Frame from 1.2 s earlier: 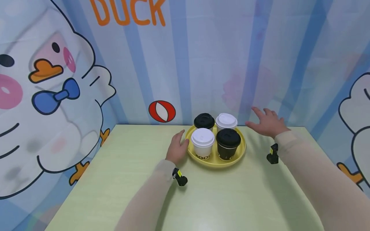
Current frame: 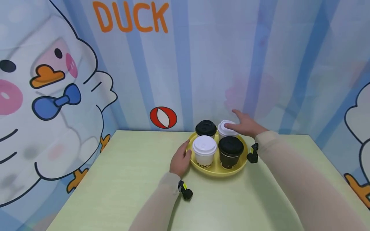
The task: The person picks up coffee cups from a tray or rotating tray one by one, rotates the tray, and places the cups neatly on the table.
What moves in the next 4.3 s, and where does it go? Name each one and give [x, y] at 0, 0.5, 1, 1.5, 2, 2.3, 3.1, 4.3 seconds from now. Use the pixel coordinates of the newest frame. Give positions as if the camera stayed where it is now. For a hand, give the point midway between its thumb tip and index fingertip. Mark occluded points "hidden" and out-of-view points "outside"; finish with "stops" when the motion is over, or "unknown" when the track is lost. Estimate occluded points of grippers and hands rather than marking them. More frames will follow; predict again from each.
white coffee cup with white lid: [227, 130] [226, 130] [228, 127] [252, 121] [280, 121] [282, 127] [276, 142] [284, 141]
right hand: [225, 117] [222, 124] [224, 121] [245, 111] [271, 112] [274, 116] [269, 130] [277, 123]

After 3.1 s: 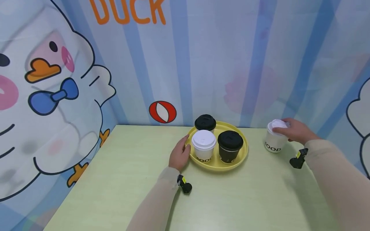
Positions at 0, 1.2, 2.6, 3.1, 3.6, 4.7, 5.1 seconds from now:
left hand: [188, 137] [188, 137] [188, 137] [188, 137] [188, 137] [217, 160] [220, 163]
right hand: [269, 124] [277, 117] [244, 136] [242, 141] stops

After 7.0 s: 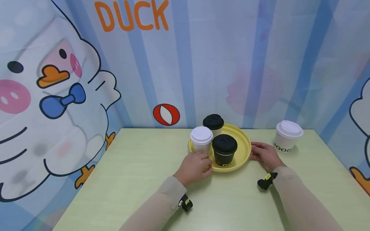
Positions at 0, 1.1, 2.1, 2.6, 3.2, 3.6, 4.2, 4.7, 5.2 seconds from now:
left hand: [208, 163] [200, 160] [200, 157] [222, 167] [233, 162] [233, 162] [229, 163] [225, 164] [219, 164]

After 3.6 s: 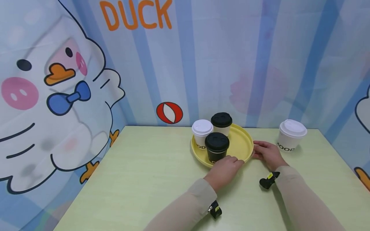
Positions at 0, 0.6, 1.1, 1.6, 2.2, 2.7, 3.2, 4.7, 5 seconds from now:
left hand: [235, 161] [231, 162] [227, 162] [221, 162] [215, 162] [213, 162] [210, 162] [194, 141] [194, 141]

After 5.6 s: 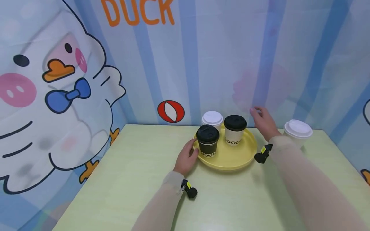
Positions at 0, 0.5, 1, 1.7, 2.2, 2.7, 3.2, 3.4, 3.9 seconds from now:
white coffee cup with black lid: [234, 130] [233, 130] [233, 130] [269, 100] [314, 94] [332, 111] [325, 128] [320, 132] [316, 136]
right hand: [247, 108] [229, 116] [229, 120] [264, 91] [314, 83] [334, 99] [328, 117] [324, 122] [321, 126]

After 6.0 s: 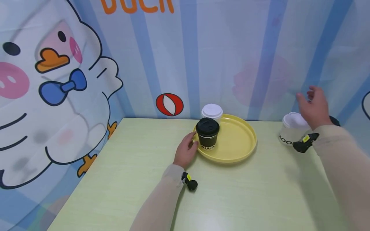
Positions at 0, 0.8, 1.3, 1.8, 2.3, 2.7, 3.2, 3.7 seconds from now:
right hand: [296, 91] [256, 111] [253, 125] [251, 133] stops

